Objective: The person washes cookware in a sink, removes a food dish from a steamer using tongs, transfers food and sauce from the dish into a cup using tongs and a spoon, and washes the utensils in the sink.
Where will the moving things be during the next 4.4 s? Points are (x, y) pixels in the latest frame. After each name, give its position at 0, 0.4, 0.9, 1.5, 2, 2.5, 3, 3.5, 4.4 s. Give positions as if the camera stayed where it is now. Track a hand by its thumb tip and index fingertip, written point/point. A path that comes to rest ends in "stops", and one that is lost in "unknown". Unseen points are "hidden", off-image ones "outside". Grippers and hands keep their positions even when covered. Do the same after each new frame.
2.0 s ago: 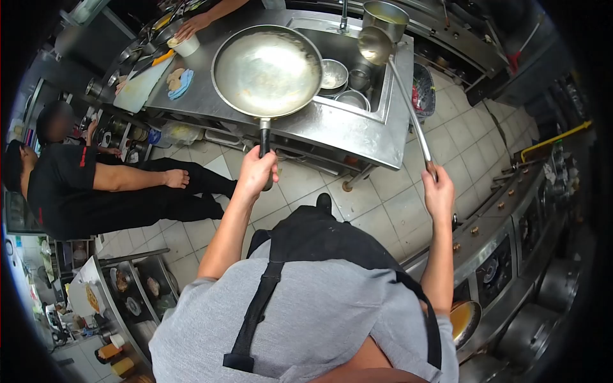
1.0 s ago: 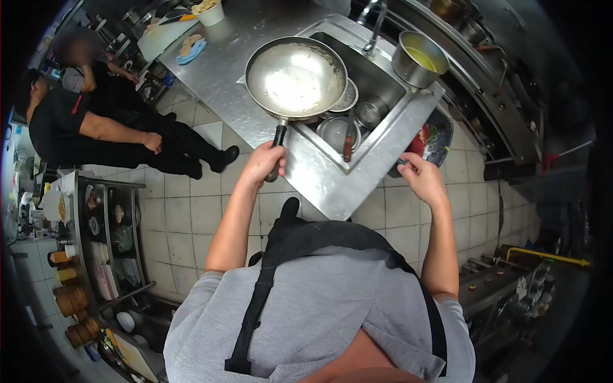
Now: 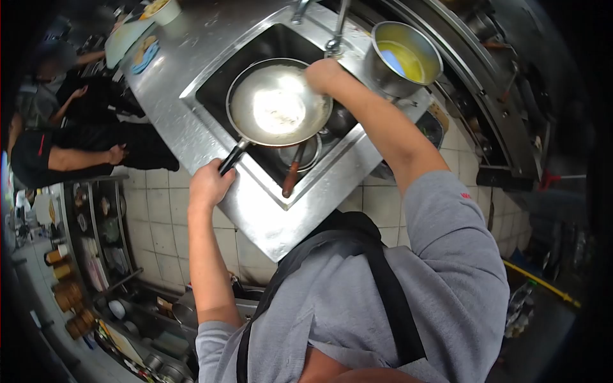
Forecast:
frying pan with orange outside and black handle: (279, 103) (280, 100) (272, 100) (265, 100) (265, 98) (271, 103) (275, 101) (274, 101) (266, 100)
blue sponge with green scouring side: (393, 63) (387, 57) (400, 28) (240, 74) (248, 70) (278, 78) (291, 99) (285, 103) (261, 94)
left hand: (232, 171)/(223, 170) (238, 168)/(225, 173) (241, 175)/(234, 180) (240, 179)/(229, 180) (240, 180)/(228, 183) (244, 179)/(230, 182) (243, 177)/(231, 179) (246, 178)/(233, 180) (247, 178)/(236, 183)
right hand: (314, 82)/(318, 81) (400, 59)/(387, 43) (406, 41)/(412, 28) (238, 75)/(243, 74) (241, 71)/(246, 68) (280, 87)/(283, 85) (298, 99)/(300, 95) (288, 114)/(289, 104) (264, 104)/(268, 94)

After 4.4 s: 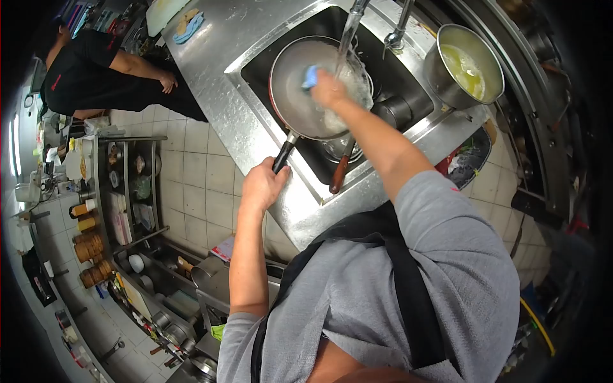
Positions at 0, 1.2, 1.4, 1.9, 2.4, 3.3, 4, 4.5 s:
frying pan with orange outside and black handle: (317, 89) (339, 89) (347, 84) (362, 87) (323, 92) (318, 93) (323, 93) (328, 102)
blue sponge with green scouring side: (311, 78) (391, 80) (415, 72) (468, 68) (470, 72) (472, 79) stops
left hand: (287, 168)/(275, 171) (285, 132)/(269, 134) (292, 136)/(284, 153) (303, 139)/(292, 155) (268, 158)/(252, 157) (280, 168)/(265, 170) (297, 169)/(296, 181) (319, 206)/(318, 213)
right hand: (314, 90)/(319, 79) (396, 89)/(395, 75) (424, 89)/(423, 62) (481, 81)/(491, 50) (475, 58)/(483, 46) (314, 58)/(318, 59) (406, 125)/(408, 123) (405, 120)/(407, 121)

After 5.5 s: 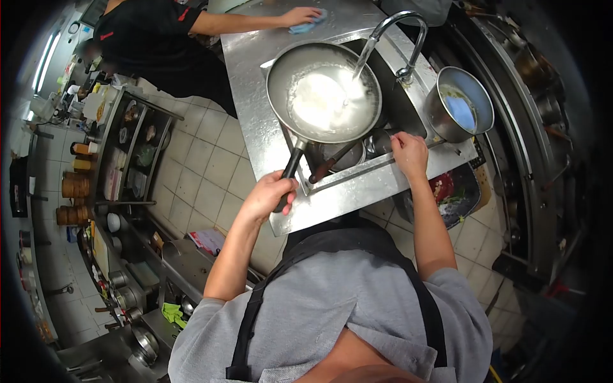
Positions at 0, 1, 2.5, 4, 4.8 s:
frying pan with orange outside and black handle: (324, 93) (187, 251) hidden hidden hidden
long steel ladle with wooden handle: (342, 153) (342, 153) hidden (354, 140) (317, 164)
left hand: (295, 179)/(292, 185) (237, 275)/(238, 276) (353, 320)/(358, 318) (334, 155)/(324, 156) (277, 215)/(269, 217)
right hand: (396, 137)/(398, 139) (384, 172)/(386, 155) (405, 150)/(398, 138) (391, 171)/(395, 150) (386, 155)/(387, 140)

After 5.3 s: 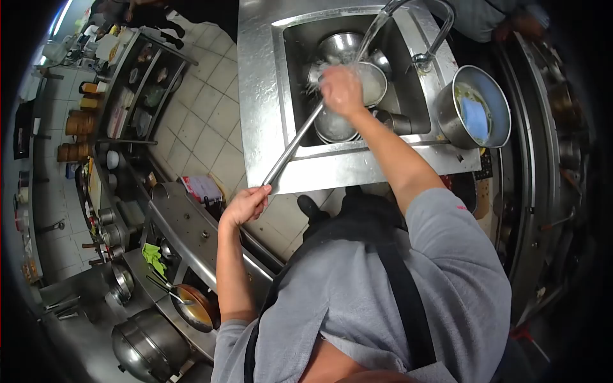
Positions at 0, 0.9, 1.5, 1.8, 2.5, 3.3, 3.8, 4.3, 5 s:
long steel ladle with wooden handle: (301, 134) (304, 137) (297, 141) (300, 135) (303, 138) (195, 161) (128, 209) (133, 211) hidden
left hand: (268, 186)/(264, 204) (266, 189)/(250, 189) (254, 192)/(248, 192) (261, 191)/(255, 189) (262, 195)/(253, 189) (214, 224)/(221, 231) (130, 224)/(133, 232) (130, 213)/(128, 214) (246, 231)/(246, 230)
right hand: (324, 81)/(327, 77) (340, 87)/(350, 77) (337, 87)/(335, 90) (330, 84)/(329, 85) (345, 84)/(347, 85) (343, 121)/(344, 121) (319, 127)/(328, 130) (311, 126)/(321, 130) (327, 60)/(332, 53)

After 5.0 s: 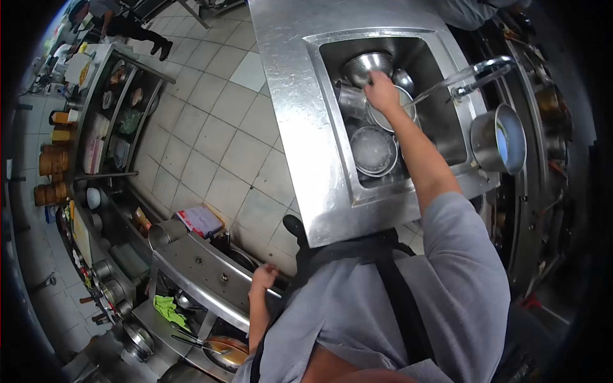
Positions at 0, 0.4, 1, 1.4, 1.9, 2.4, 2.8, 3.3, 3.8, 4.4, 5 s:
stainless steel mixing bowl: (368, 69) (368, 84) (375, 113) (397, 113) (396, 123) (396, 123) (392, 126) (418, 126) (397, 126) (403, 133) (402, 131)
left hand: (277, 270)/(275, 268) (289, 284)/(286, 283) (292, 274)/(293, 274) (280, 263)/(277, 262) (289, 269)/(285, 268) (295, 272)/(293, 271) (281, 260)/(282, 260) (407, 148)/(406, 139) (399, 135)/(398, 123) (400, 150)/(394, 142) (395, 144)/(391, 137)
right hand: (367, 85)/(370, 77) (363, 78)/(364, 77) (383, 148)/(377, 145) (401, 146)/(396, 142) (397, 118)/(395, 117) (416, 89)/(412, 88) (413, 119)/(415, 119) (428, 130)/(423, 125) (420, 136)/(415, 125) (425, 141)/(419, 130) (426, 135)/(421, 124)

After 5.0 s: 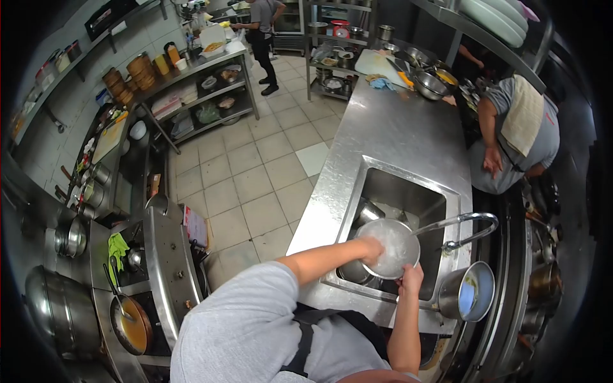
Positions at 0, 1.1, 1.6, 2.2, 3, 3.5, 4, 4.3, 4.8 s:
left hand: (378, 261)/(380, 257) (383, 256)/(391, 247) (390, 275)/(392, 274) (389, 267)/(394, 259) (386, 272)/(387, 268) (381, 267)/(387, 259) (393, 271)/(390, 270) (385, 239)/(387, 238) (394, 260)/(397, 256)
right hand: (405, 263)/(405, 255) (402, 267)/(403, 260) (407, 262)/(409, 257) (400, 266)/(401, 261) (408, 267)/(409, 262) (406, 272)/(407, 268) (417, 249)/(418, 243) (393, 225)/(395, 216) (405, 236)/(404, 241)

